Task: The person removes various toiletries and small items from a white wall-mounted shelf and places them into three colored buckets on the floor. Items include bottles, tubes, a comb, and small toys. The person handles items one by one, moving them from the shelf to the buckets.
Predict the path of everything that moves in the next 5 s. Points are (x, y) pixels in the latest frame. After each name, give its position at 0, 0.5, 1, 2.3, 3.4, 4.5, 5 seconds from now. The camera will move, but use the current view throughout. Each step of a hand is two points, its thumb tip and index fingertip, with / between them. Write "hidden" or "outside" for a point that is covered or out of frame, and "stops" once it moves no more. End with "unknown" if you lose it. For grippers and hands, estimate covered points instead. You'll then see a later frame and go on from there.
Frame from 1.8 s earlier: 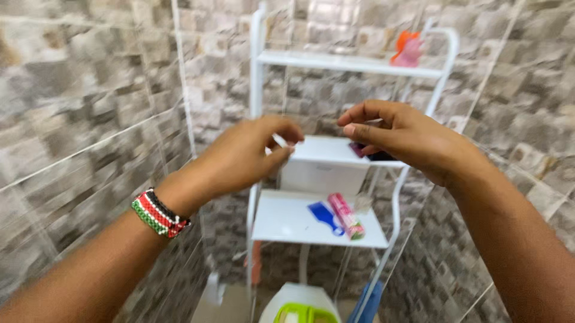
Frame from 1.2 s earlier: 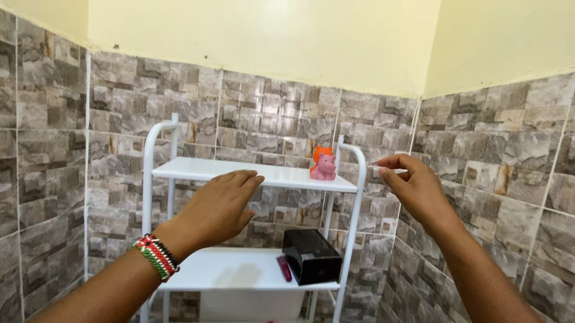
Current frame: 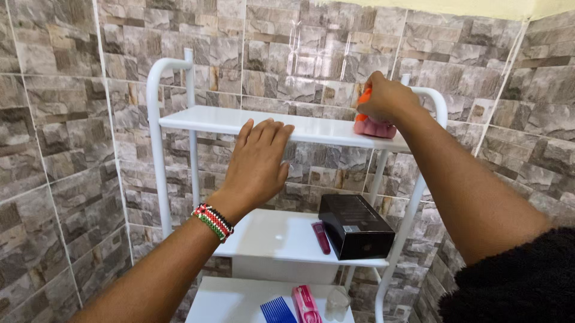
orange rubber toy: (364, 102) (327, 144) (243, 278) (252, 294) outside outside outside
pink rubber pig toy: (375, 127) (343, 184) (251, 311) outside outside outside outside
small maroon tube: (321, 237) (321, 237) (321, 237) (280, 294) outside outside outside
clear glass bottle: (337, 303) (337, 303) (337, 303) hidden outside hidden outside
left hand: (285, 166)/(288, 127) (265, 174)/(273, 157) (235, 260)/(254, 258) (242, 277)/(268, 285) outside outside outside
right hand: (364, 113)/(373, 89) (335, 150)/(337, 118) (255, 256)/(248, 256) (294, 270)/(287, 275) outside outside outside

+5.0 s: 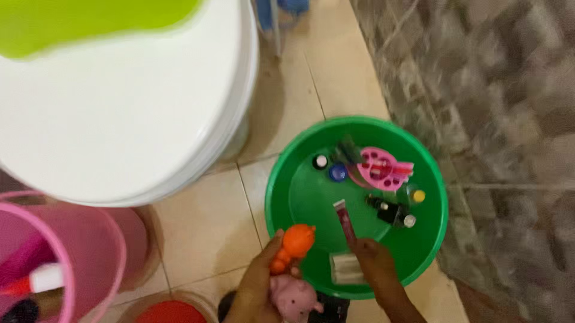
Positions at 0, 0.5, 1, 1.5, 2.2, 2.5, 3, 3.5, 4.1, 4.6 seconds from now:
orange rubber toy: (294, 247) (302, 242) (312, 241) (331, 201) (331, 201) (331, 201) hidden hidden hidden hidden
pink rubber pig toy: (294, 298) (302, 295) (313, 297) (310, 266) (347, 219) hidden hidden hidden hidden hidden
small maroon tube: (345, 222) (322, 195) (322, 195) (322, 195) (322, 195) (322, 195) hidden hidden hidden hidden
clear glass bottle: (347, 268) (343, 222) (350, 204) (350, 204) (350, 204) hidden hidden hidden hidden hidden
left hand: (276, 234)/(296, 247) (287, 238)/(300, 246) (309, 245)/(306, 241) (291, 230)/(301, 233) (282, 232)/(293, 228) (242, 234)/(265, 227) unknown
right hand: (354, 242)/(354, 249) (342, 222)/(343, 209) (325, 232)/(316, 228) (349, 219)/(334, 222) (366, 226)/(364, 227) (339, 187)/(326, 189) unknown

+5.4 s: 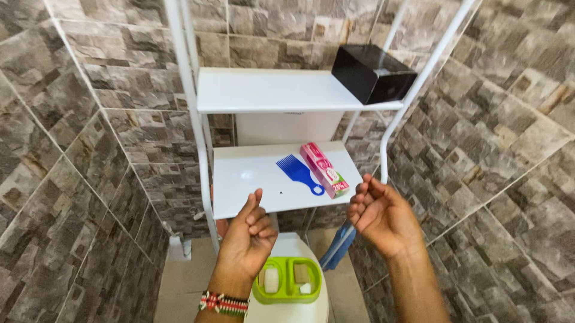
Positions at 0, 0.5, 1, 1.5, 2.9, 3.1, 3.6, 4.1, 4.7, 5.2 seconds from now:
blue afro comb: (299, 173) (299, 173) (297, 164) (286, 178) (330, 147) (290, 185) (355, 316) outside outside outside
long pink carton: (323, 170) (323, 170) (323, 170) (323, 170) (317, 161) (276, 196) (353, 312) outside outside outside
left hand: (250, 196)/(259, 194) (277, 172)/(281, 174) (270, 175)/(270, 173) (267, 172)/(269, 170) (271, 178)/(277, 170) (285, 190)/(283, 182) (353, 279)/(354, 268) outside/(442, 275) outside outside
right hand: (376, 181)/(367, 180) (377, 158)/(369, 158) (305, 181)/(305, 175) (301, 196)/(306, 182) (322, 174)/(318, 179) (287, 216)/(296, 202) (373, 322)/(355, 284) outside outside outside

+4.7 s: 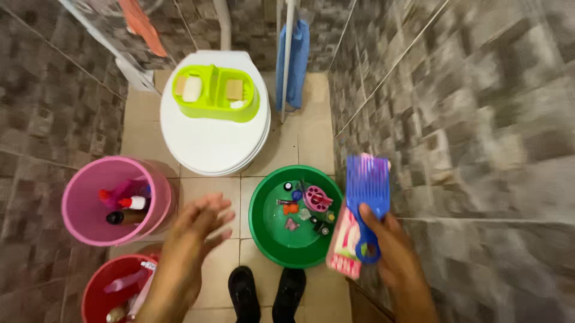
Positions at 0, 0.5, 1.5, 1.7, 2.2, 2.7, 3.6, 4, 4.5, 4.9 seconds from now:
blue afro comb: (367, 203) (315, 214) (298, 239) stops
long pink carton: (353, 220) (314, 201) (290, 223) stops
left hand: (211, 208)/(219, 201) (266, 188)/(273, 191) (241, 189)/(249, 193) (220, 171)/(233, 172) outside outside outside unknown
right hand: (364, 211)/(357, 207) (317, 220)/(323, 208) (318, 216)/(321, 210) (313, 178)/(312, 174) (190, 8)/(192, 7) outside outside unknown

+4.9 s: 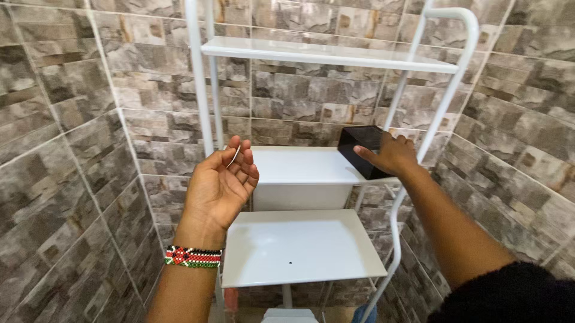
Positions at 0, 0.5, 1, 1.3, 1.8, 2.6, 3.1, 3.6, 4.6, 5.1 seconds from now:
black box: (367, 152) (368, 153) (345, 137) (330, 122) (271, 203) (348, 295) outside hidden hidden hidden
left hand: (230, 150)/(237, 141) (193, 153)/(199, 143) (253, 99)/(263, 96) (269, 95)/(273, 91) (250, 186)/(266, 184) (291, 245)/(299, 226) outside unknown
right hand: (356, 153)/(388, 137) (356, 161)/(382, 136) (346, 157)/(357, 110) (347, 149)/(356, 102) (331, 200)/(348, 158) (395, 260)/(386, 235) outside outside unknown

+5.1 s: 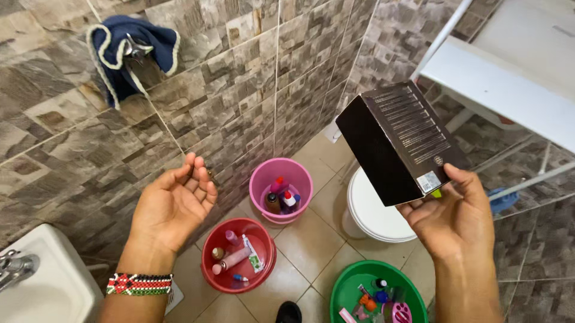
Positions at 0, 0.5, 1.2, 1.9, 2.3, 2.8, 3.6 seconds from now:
black box: (399, 143) (325, 206) (255, 203) stops
red bucket: (238, 256) (238, 256) (238, 256) (251, 224) (259, 199) stops
pink bucket: (280, 189) (280, 189) (280, 189) (293, 171) (309, 167) (307, 159) (307, 159)
left hand: (186, 165)/(192, 156) (225, 227)/(230, 222) (212, 238)/(215, 239) (227, 248)/(225, 240) (238, 224)/(236, 222) (250, 197)/(247, 195) (318, 139)/(327, 136)
right hand: (451, 166)/(427, 156) (361, 227)/(362, 227) (262, 225)/(273, 212) (295, 197)/(292, 198) (307, 181)/(302, 180) (300, 180)/(299, 182) (429, 179)/(421, 174)

